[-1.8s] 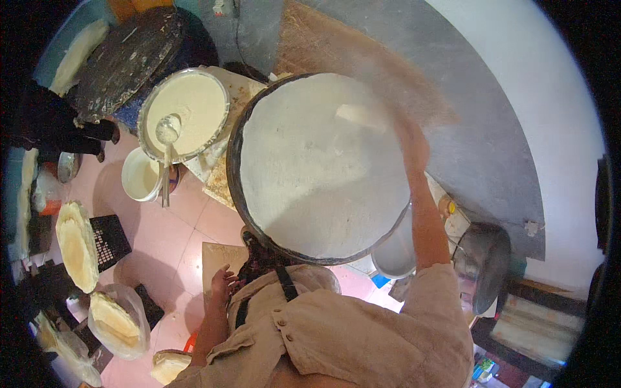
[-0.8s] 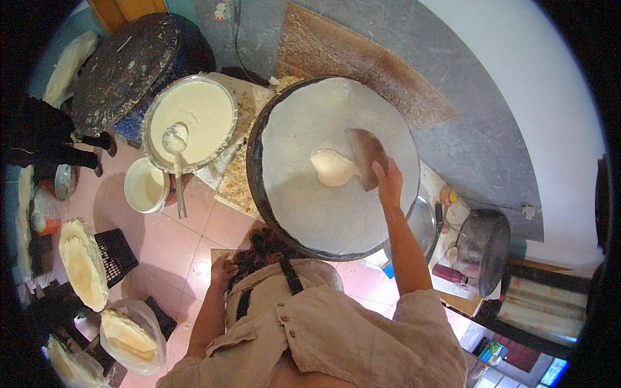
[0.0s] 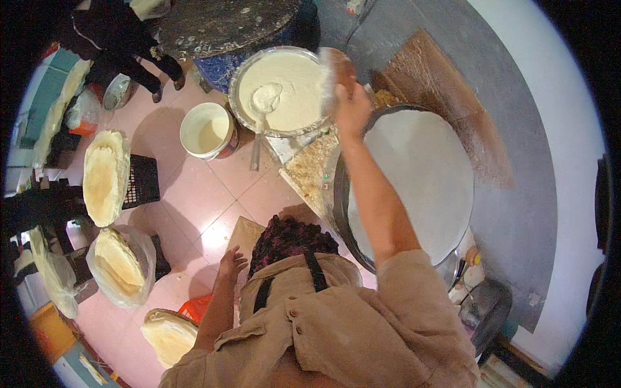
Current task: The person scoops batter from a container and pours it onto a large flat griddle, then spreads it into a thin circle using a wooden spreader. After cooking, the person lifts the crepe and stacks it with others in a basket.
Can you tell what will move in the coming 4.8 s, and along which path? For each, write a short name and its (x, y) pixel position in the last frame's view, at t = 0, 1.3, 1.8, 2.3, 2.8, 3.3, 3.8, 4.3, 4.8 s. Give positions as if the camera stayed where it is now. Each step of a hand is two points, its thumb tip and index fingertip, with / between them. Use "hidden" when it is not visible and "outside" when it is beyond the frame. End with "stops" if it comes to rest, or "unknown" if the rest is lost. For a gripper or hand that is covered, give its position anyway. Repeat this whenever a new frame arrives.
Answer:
wooden batter spreader: (336, 81) (416, 156) (380, 219) (391, 190) (471, 216) (445, 260) (462, 218) (459, 241) (458, 277)
left hand: (234, 247)/(238, 246) (239, 243)/(241, 242) (248, 237)/(250, 236) (242, 243)/(245, 241) (244, 234)/(244, 231) (262, 235)/(261, 231) (258, 242)/(257, 237) (259, 236)/(259, 231) (266, 237)/(263, 233)
right hand: (341, 89)/(349, 87) (417, 173)/(417, 163) (389, 215)/(385, 204) (392, 200)/(390, 187) (457, 220)/(459, 213) (432, 259)/(435, 250) (453, 214)/(457, 212) (443, 242)/(446, 235) (436, 278)/(441, 278)

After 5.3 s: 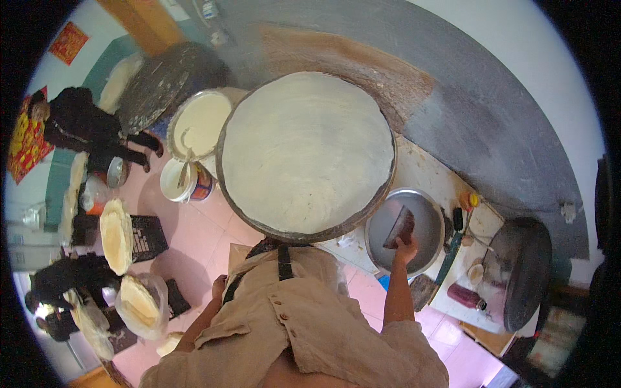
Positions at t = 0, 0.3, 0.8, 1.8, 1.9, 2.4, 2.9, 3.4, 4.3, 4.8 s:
wooden batter spreader: (400, 228) (384, 200) stops
blue scraper with metal blade: (383, 281) (383, 281) (383, 281) (370, 299) (370, 301) (381, 245) (367, 224) (400, 187) (397, 116) (354, 79)
left hand: (229, 277)/(228, 277) (226, 287)/(226, 287) (229, 287)/(227, 285) (226, 266)/(229, 264) (227, 265)/(230, 263) (224, 262)/(226, 262) (218, 277)/(219, 273) (228, 266)/(231, 265) (247, 283)/(249, 281) (250, 299)/(253, 296)
right hand: (397, 238)/(406, 235) (379, 209)/(384, 205) (397, 228)/(401, 224) (370, 310)/(373, 305) (367, 315)/(371, 309) (391, 248)/(390, 239) (371, 223)/(375, 226) (401, 185)/(409, 193) (398, 114)/(407, 116) (356, 77)/(365, 74)

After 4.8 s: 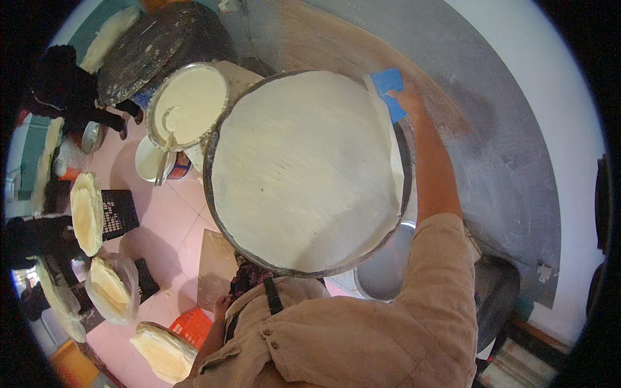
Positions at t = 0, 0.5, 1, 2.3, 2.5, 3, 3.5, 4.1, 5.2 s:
blue scraper with metal blade: (386, 95) (357, 68) (286, 68) (219, 307) (218, 303) (367, 274) (325, 261) (314, 262) (343, 314)
left hand: (227, 298)/(230, 295) (233, 309)/(235, 306) (235, 311)/(237, 307) (228, 306)/(229, 302) (221, 293)/(223, 289) (212, 276)/(216, 274) (209, 275)/(213, 271) (206, 271)/(210, 268) (200, 274)/(203, 271)
right hand: (387, 91)/(396, 89) (358, 67)/(362, 60) (289, 69)/(290, 50) (238, 292)/(228, 288) (242, 296)/(236, 284) (376, 274)/(384, 268) (332, 255)/(344, 254) (321, 258)/(334, 258) (346, 315)/(350, 314)

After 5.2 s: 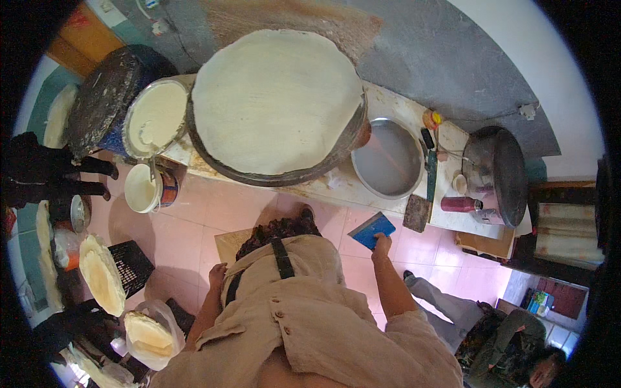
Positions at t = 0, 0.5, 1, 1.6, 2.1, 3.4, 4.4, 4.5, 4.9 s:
blue scraper with metal blade: (372, 231) (391, 217) (389, 205) hidden hidden hidden hidden hidden hidden
thin golden cooked crepe: (148, 336) (148, 336) (148, 336) (148, 336) (148, 336) (153, 329) (151, 342) (149, 348) (154, 350)
left hand: (223, 265)/(225, 262) (247, 265)/(247, 264) (246, 274)/(247, 272) (234, 322)/(234, 320) (218, 319)/(220, 316) (154, 321)/(156, 319) (157, 320)/(159, 316) (158, 324)/(160, 318) (166, 343)/(161, 332)
right hand: (376, 233)/(379, 231) (391, 220)/(394, 219) (359, 216)/(358, 215) (269, 211)/(270, 208) (207, 213)/(215, 211) (139, 321)/(135, 319) (143, 344)/(145, 343) (141, 350)/(144, 349) (133, 362)/(137, 362)

